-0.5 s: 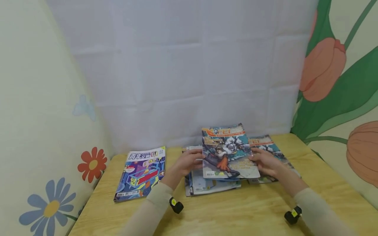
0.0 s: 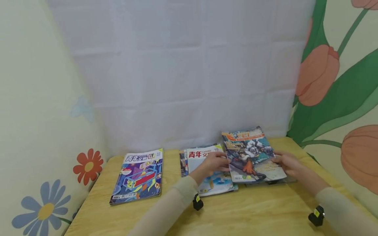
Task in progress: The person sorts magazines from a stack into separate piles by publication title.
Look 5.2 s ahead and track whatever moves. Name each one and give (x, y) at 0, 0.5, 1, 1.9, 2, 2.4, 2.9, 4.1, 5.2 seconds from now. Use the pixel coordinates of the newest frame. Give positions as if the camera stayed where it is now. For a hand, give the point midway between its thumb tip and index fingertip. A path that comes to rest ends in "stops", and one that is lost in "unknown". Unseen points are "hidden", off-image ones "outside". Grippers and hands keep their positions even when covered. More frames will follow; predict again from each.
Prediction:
comic magazine with orange title: (251, 155) (261, 156) (260, 159) stops
left hand: (216, 157) (227, 160) (229, 163) (219, 157) (215, 158) (194, 160) (175, 160) (177, 167) (183, 171)
right hand: (258, 154) (267, 154) (268, 156) (259, 149) (254, 149) (240, 151) (226, 151) (218, 169) (220, 168)

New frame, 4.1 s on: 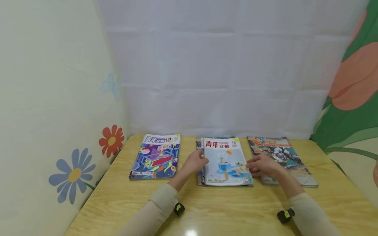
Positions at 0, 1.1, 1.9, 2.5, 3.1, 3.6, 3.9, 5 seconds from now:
white magazine with red title: (227, 161) (230, 164) (228, 161) (207, 152) (178, 149) (160, 151) (157, 153) (157, 157)
left hand: (193, 155) (198, 160) (195, 158) (175, 151) (148, 147) (132, 148) (129, 151) (129, 145)
right hand: (234, 163) (235, 161) (233, 158) (214, 153) (186, 151) (169, 154) (165, 156) (172, 155)

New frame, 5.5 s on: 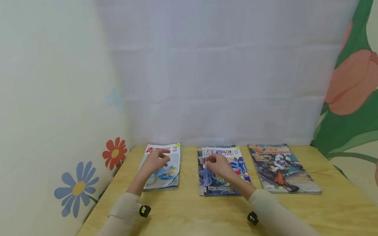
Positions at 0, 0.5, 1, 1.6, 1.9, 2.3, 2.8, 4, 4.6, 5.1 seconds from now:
purple illustrated magazine: (226, 170) (226, 170) (226, 170) (228, 170) (229, 168) (228, 168) (230, 168) (233, 167) (236, 160) (235, 157)
left hand: (159, 154) (190, 160) (194, 163) (194, 165) (195, 164) (196, 164) (198, 162) (203, 160) (204, 160) (203, 157)
right hand: (195, 161) (222, 161) (233, 162) (235, 167) (235, 169) (236, 170) (235, 169) (239, 167) (241, 163) (242, 160)

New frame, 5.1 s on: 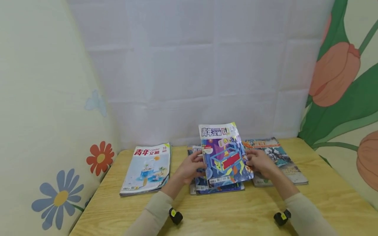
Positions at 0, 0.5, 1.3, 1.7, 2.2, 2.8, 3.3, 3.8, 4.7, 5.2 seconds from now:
purple illustrated magazine: (224, 155) (223, 152) (199, 151) (180, 150) (161, 157) (149, 164) (148, 167) stops
left hand: (193, 156) (191, 153) (166, 153) (147, 151) (129, 156) (118, 163) (118, 166) (118, 160) (161, 162) (177, 169)
right hand: (233, 156) (231, 154) (211, 153) (191, 154) (171, 160) (157, 165) (157, 167) (171, 158) (210, 160) (223, 167)

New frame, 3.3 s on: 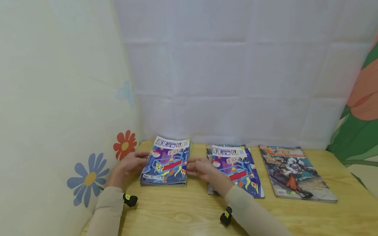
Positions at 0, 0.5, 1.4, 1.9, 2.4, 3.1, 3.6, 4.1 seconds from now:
purple illustrated magazine: (235, 170) (235, 170) (235, 170) (235, 170) (235, 171) (238, 170) (239, 166) (235, 157)
left hand: (139, 156) (140, 151) (181, 157) (195, 167) (202, 169) (206, 163) (208, 161) (205, 151)
right hand: (176, 162) (190, 155) (229, 161) (242, 170) (240, 175) (243, 174) (241, 173) (239, 159)

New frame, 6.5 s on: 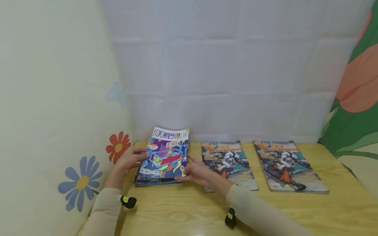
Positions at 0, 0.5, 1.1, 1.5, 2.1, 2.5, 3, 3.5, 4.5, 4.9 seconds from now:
purple illustrated magazine: (165, 154) (163, 158) (161, 160) stops
comic magazine with orange title: (228, 165) (228, 165) (228, 165) (228, 165) (228, 165) (228, 165) (228, 166) (228, 166) (232, 158) (234, 151)
left hand: (139, 151) (136, 156) (133, 157) (129, 155) (150, 143) (175, 153) (193, 162) (194, 161) (199, 157) (198, 153)
right hand: (173, 162) (169, 165) (172, 165) (182, 163) (208, 168) (230, 167) (237, 173) (236, 173) (239, 166) (245, 158)

